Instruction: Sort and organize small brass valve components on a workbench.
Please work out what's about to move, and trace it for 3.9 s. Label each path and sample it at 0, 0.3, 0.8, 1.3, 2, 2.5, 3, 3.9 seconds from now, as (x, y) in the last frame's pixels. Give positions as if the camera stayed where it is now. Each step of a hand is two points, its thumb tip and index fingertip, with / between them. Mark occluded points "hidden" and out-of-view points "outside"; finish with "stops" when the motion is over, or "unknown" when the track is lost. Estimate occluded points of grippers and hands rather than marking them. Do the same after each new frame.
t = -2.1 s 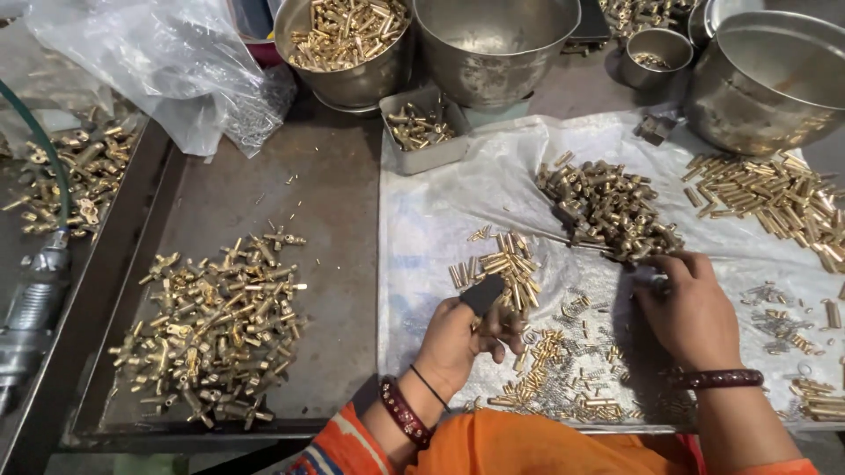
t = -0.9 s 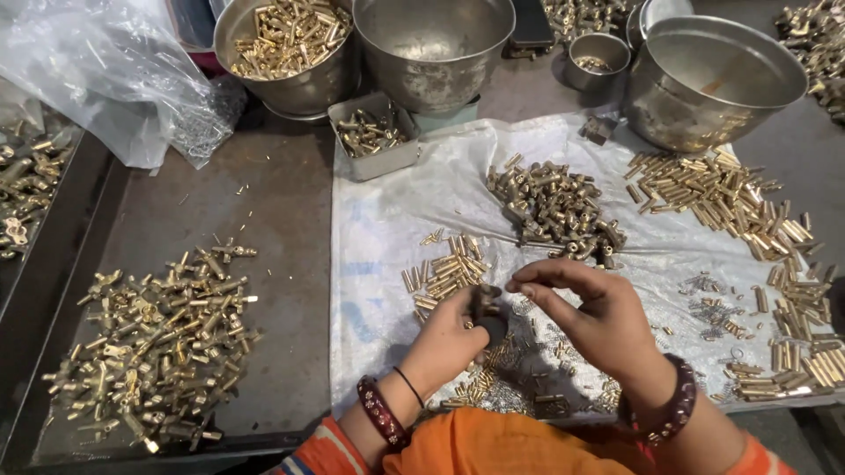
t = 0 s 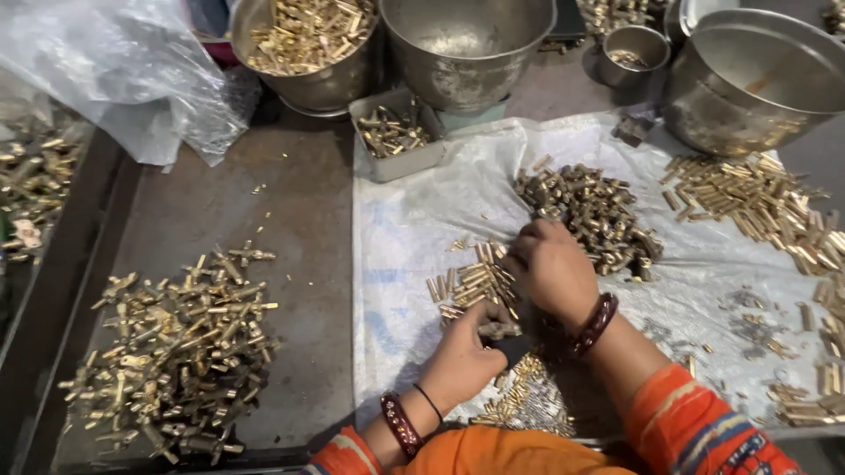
brass valve body: (499, 326) (501, 327) (507, 325) (520, 340) (497, 340) (482, 338) (491, 351) (400, 299)
left hand: (501, 349)/(505, 319) (507, 351)/(518, 336) (509, 347)/(520, 318) (527, 364)/(533, 345) (499, 322)/(514, 325) (480, 304)/(501, 327) (483, 321)/(497, 330) (385, 271)/(402, 285)
right hand: (507, 256)/(512, 245) (505, 255)/(515, 248) (553, 311)/(544, 299) (543, 329)/(537, 315) (634, 309)/(633, 296) (522, 339)/(515, 321) (504, 341)/(506, 326) (803, 172)/(807, 162)

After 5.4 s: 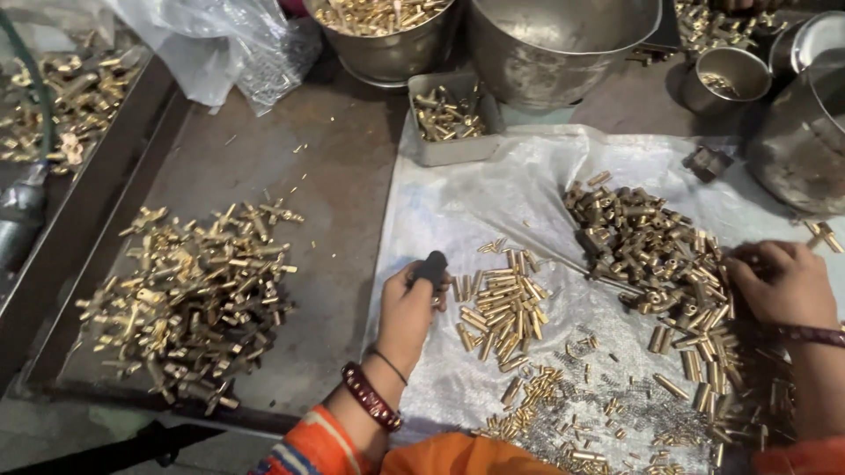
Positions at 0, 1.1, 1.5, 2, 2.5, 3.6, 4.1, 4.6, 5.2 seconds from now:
bunch of shiny brass sleeves: (723, 363) (732, 378) (732, 378) (732, 378) (732, 378) (716, 369) (704, 381) (715, 376) (714, 394)
left hand: (435, 269)/(447, 276) (444, 270)/(454, 281) (442, 271)/(452, 282) (443, 272)/(454, 281) (446, 275)/(455, 284) (450, 289)/(457, 290) (454, 289)/(463, 301) (434, 290)/(449, 291) (461, 309)/(474, 308)
right hand: (727, 267)/(747, 256) (766, 275)/(773, 269) unknown

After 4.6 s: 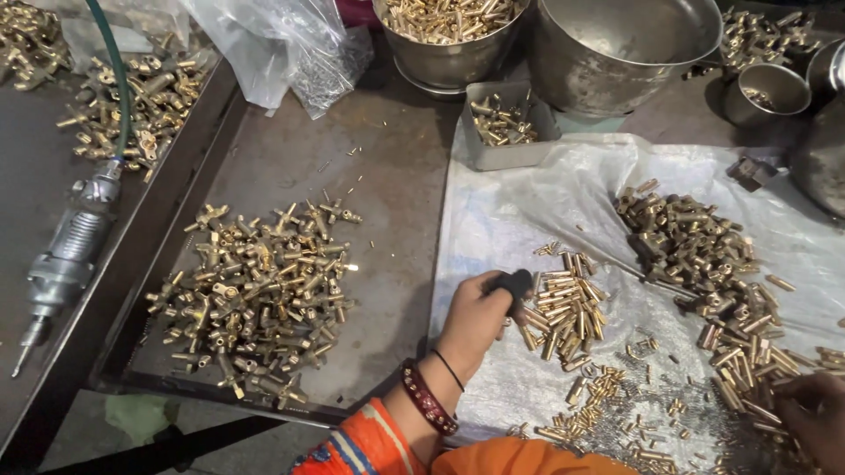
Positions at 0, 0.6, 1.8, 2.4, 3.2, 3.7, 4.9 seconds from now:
brass valve body: hidden hidden hidden (555, 295) (551, 310) (546, 318) (556, 326)
bunch of shiny brass sleeves: (768, 383) (780, 400) (816, 390) stops
left hand: (511, 290)/(527, 291) (538, 309)/(549, 309) (539, 313)/(550, 305) (559, 325)/(570, 297) (549, 334)/(542, 300) (549, 341)/(544, 304) (553, 345)/(567, 324)
right hand: (776, 400)/(786, 397) (787, 379)/(788, 378) (673, 273)/(690, 250) (631, 295)/(635, 270) (600, 308)/(596, 286) (627, 247)/(629, 237) (601, 318)/(588, 302)

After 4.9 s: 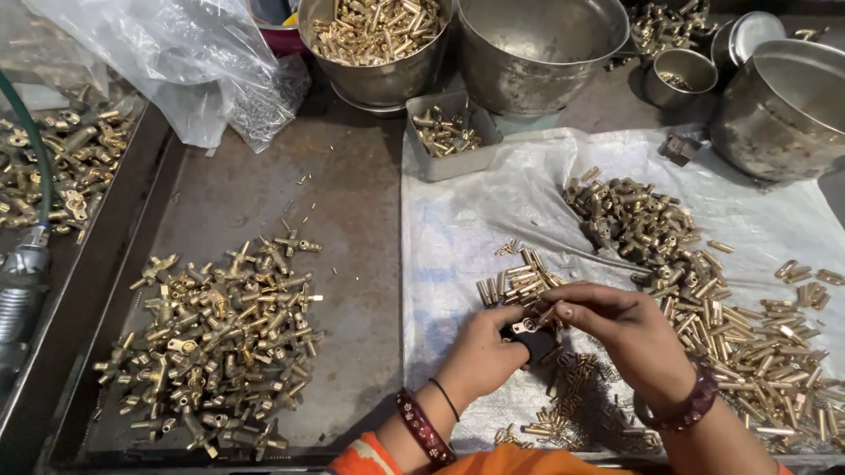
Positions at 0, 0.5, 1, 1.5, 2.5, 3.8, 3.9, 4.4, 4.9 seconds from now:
brass valve body: (527, 326) (515, 360) (484, 317) (476, 318) (481, 325) (471, 340) (394, 324) hidden hidden
left hand: (527, 345)/(537, 322) (533, 340)/(544, 333) (482, 290)/(501, 299) (469, 271)/(490, 299) (475, 271)/(490, 301) (477, 306)/(495, 312) (395, 310)/(411, 285) (441, 289)/(444, 253) (516, 326)/(510, 297)
right hand: (567, 312)/(552, 298) (547, 335)/(529, 310) (503, 253)/(495, 241) (507, 255)/(501, 239) (508, 315)/(507, 297) (521, 329)/(521, 316) (591, 271)/(589, 260) (594, 247)/(598, 234) (572, 266)/(569, 251)

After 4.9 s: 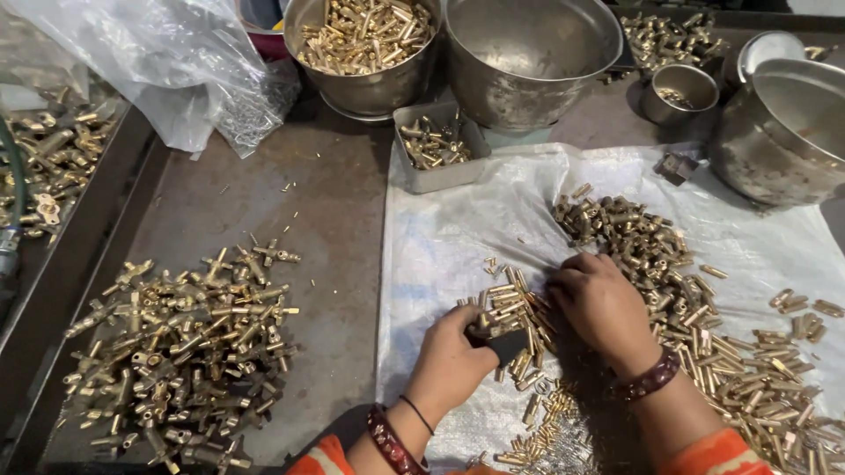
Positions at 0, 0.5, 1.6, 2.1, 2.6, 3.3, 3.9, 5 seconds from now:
brass valve body: (481, 325) (494, 330) (496, 327) (505, 345) (509, 343) (513, 337) (513, 342) (485, 342)
short brass spindle: hidden hidden (528, 290) (521, 336) (517, 334) (526, 326) (517, 339) hidden
left hand: (491, 348)/(488, 318) (494, 350)/(500, 315) (497, 348)/(498, 315) (508, 369)/(520, 338) (513, 369)/(518, 360) (503, 369)/(521, 337) (511, 369)/(518, 356) (484, 320)/(503, 338)
right hand: (551, 288)/(548, 272) (518, 337)/(514, 319) (546, 299)/(535, 287) (540, 337)/(528, 321) (533, 331)/(523, 317) (548, 318)/(537, 305) (529, 344)/(528, 327) (543, 381)/(538, 358)

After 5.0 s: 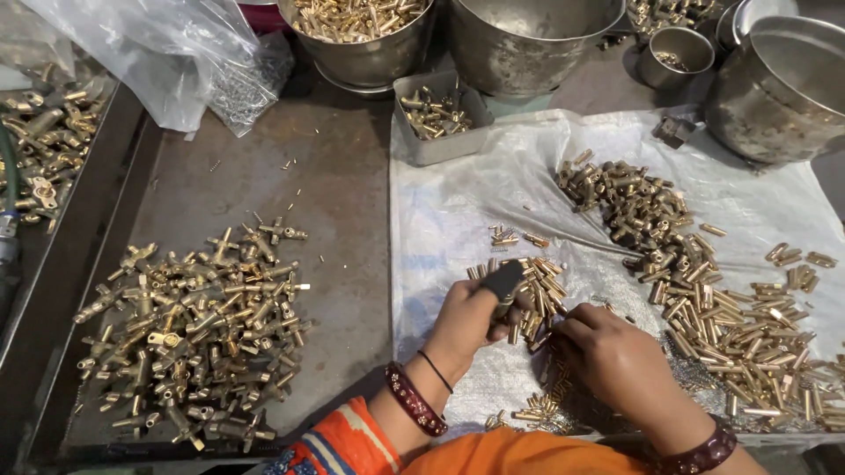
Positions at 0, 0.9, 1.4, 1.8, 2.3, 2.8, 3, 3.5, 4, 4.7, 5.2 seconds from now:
brass valve body: (506, 309) (508, 319) (491, 313) (488, 307) (508, 295) (523, 314) (522, 315) (510, 290) (518, 301) (481, 290) (479, 297)
left hand: (504, 287)/(523, 305) (503, 295)/(520, 307) (482, 282)/(508, 291) (491, 281)/(506, 275) (506, 314)/(506, 277) (517, 335)/(534, 316) (518, 334)/(533, 314) (515, 307)/(527, 294) (513, 328)/(527, 315) (476, 270)/(497, 280) (473, 251)/(488, 282)
right hand: (562, 345)/(556, 324) (527, 317)/(531, 300) (641, 272)/(654, 254) (554, 248)/(560, 237) (538, 289)/(536, 270) (525, 246)/(520, 229) (510, 249)/(501, 235) (534, 273)/(527, 263) (544, 286)/(538, 276) (485, 229)/(490, 215) (501, 289)/(498, 272)

